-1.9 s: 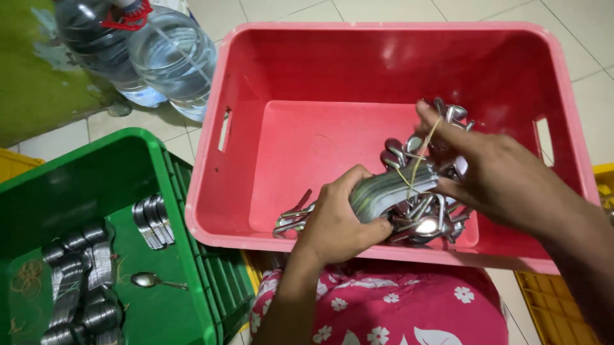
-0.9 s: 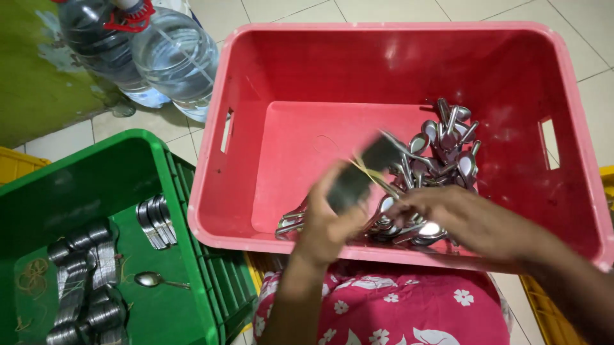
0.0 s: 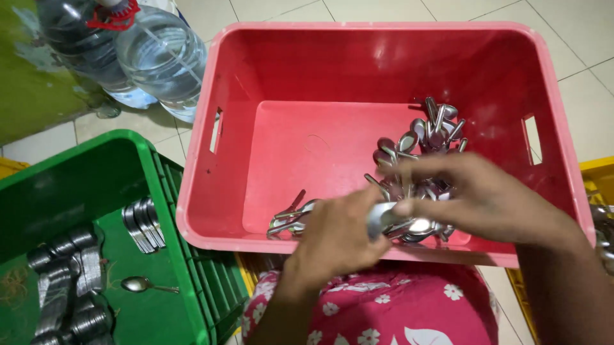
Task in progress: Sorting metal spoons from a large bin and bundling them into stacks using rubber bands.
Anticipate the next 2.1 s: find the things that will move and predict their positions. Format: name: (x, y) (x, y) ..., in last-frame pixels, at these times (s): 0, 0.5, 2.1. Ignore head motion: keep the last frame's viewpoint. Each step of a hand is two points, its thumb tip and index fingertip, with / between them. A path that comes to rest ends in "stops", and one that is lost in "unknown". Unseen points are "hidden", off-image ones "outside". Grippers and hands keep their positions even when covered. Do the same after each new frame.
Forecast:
banded stack of metal spoons: (384, 217) (356, 170) (309, 194)
left hand: (374, 232)/(376, 200) (360, 194)/(361, 165) (316, 271)/(304, 191)
right hand: (405, 214)/(385, 175) (399, 240)/(388, 243) (352, 238)/(334, 192)

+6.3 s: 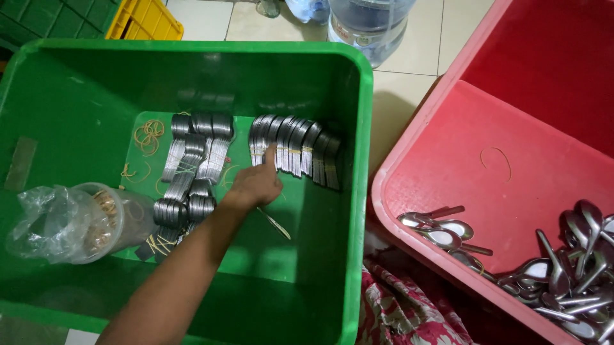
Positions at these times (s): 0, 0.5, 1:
left hand: (276, 180)/(271, 145) (254, 177)/(248, 148) (248, 158)/(236, 125)

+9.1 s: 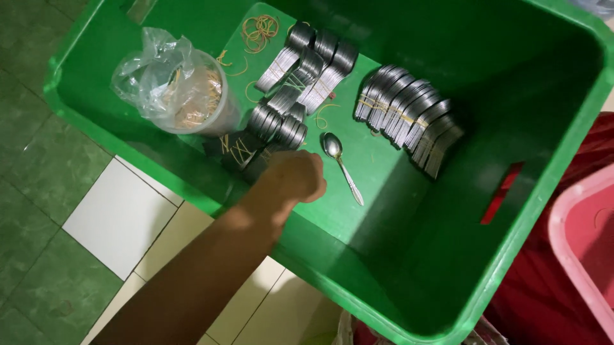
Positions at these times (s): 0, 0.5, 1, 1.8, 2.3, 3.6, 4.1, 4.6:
left hand: (312, 171)/(301, 186) (315, 184)/(304, 179) (294, 178)/(287, 177) (244, 157)/(239, 149) (254, 158)/(251, 157) unknown

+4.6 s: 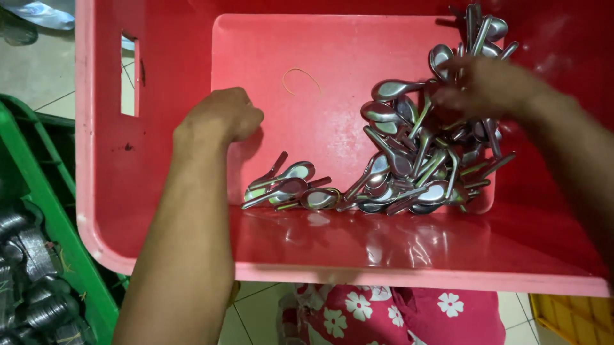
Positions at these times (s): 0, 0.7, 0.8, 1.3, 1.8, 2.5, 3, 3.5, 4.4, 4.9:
loose bunch of metal soup spoons: hidden (440, 78) (435, 79) (436, 76) (425, 72) (458, 44) (469, 40) (447, 68) (398, 78) (425, 75)
few nested metal soup spoons: hidden hidden hidden hidden (400, 103) (408, 88) (408, 90) (436, 84) hidden hidden
left hand: (248, 119)/(248, 116) (282, 125)/(277, 112) (293, 124)/(289, 113) (349, 117)/(363, 102) (388, 75)/(386, 72) (406, 51)/(387, 55) (420, 41)/(391, 55) (427, 4)/(423, 27) (365, 121)/(373, 105) (332, 121)/(335, 126)
right hand: (448, 96)/(446, 71) (416, 107)/(434, 89) (426, 109)/(437, 83) (427, 91)/(426, 61) (402, 90)/(407, 66) (431, 62)/(431, 40) (450, 32)/(442, 25) (436, 78)/(432, 67) (382, 82)/(377, 67) (401, 100)/(414, 84)

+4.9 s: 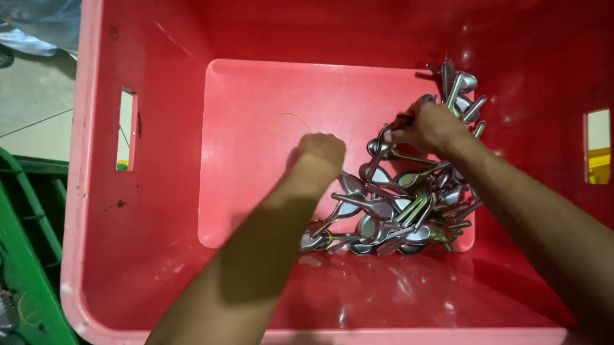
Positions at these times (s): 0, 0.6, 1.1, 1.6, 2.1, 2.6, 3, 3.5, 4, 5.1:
loose bunch of metal soup spoons: (414, 120) (434, 97) (424, 93) (409, 132) (413, 140) (429, 116) (472, 87) (475, 125) (407, 158) (409, 177)
metal soup spoon: hidden (352, 83) (409, 89) hidden hidden hidden hidden hidden hidden hidden
metal soup spoon: hidden hidden hidden hidden hidden (348, 83) (459, 108) hidden hidden hidden
metal soup spoon: (382, 178) (382, 178) (382, 178) (382, 178) (382, 178) (382, 178) (382, 178) (381, 189) (380, 154) hidden
left hand: (323, 159)/(327, 163) (335, 93)/(330, 113) (416, 127)/(413, 146) (300, 177)/(301, 160) (270, 184)/(274, 180) (310, 81)/(311, 84) (396, 172)/(377, 177) (348, 182)/(369, 168) (382, 168)/(372, 173) (283, 205)/(289, 191)
right hand: (391, 142)/(403, 126) (426, 72)/(423, 73) (408, 87)/(415, 72) (389, 152)/(393, 132) (400, 149)/(402, 136) (415, 81)/(415, 79) (482, 68)/(493, 22) (447, 114)/(457, 85) (404, 181)/(402, 146) (398, 191)/(393, 175)

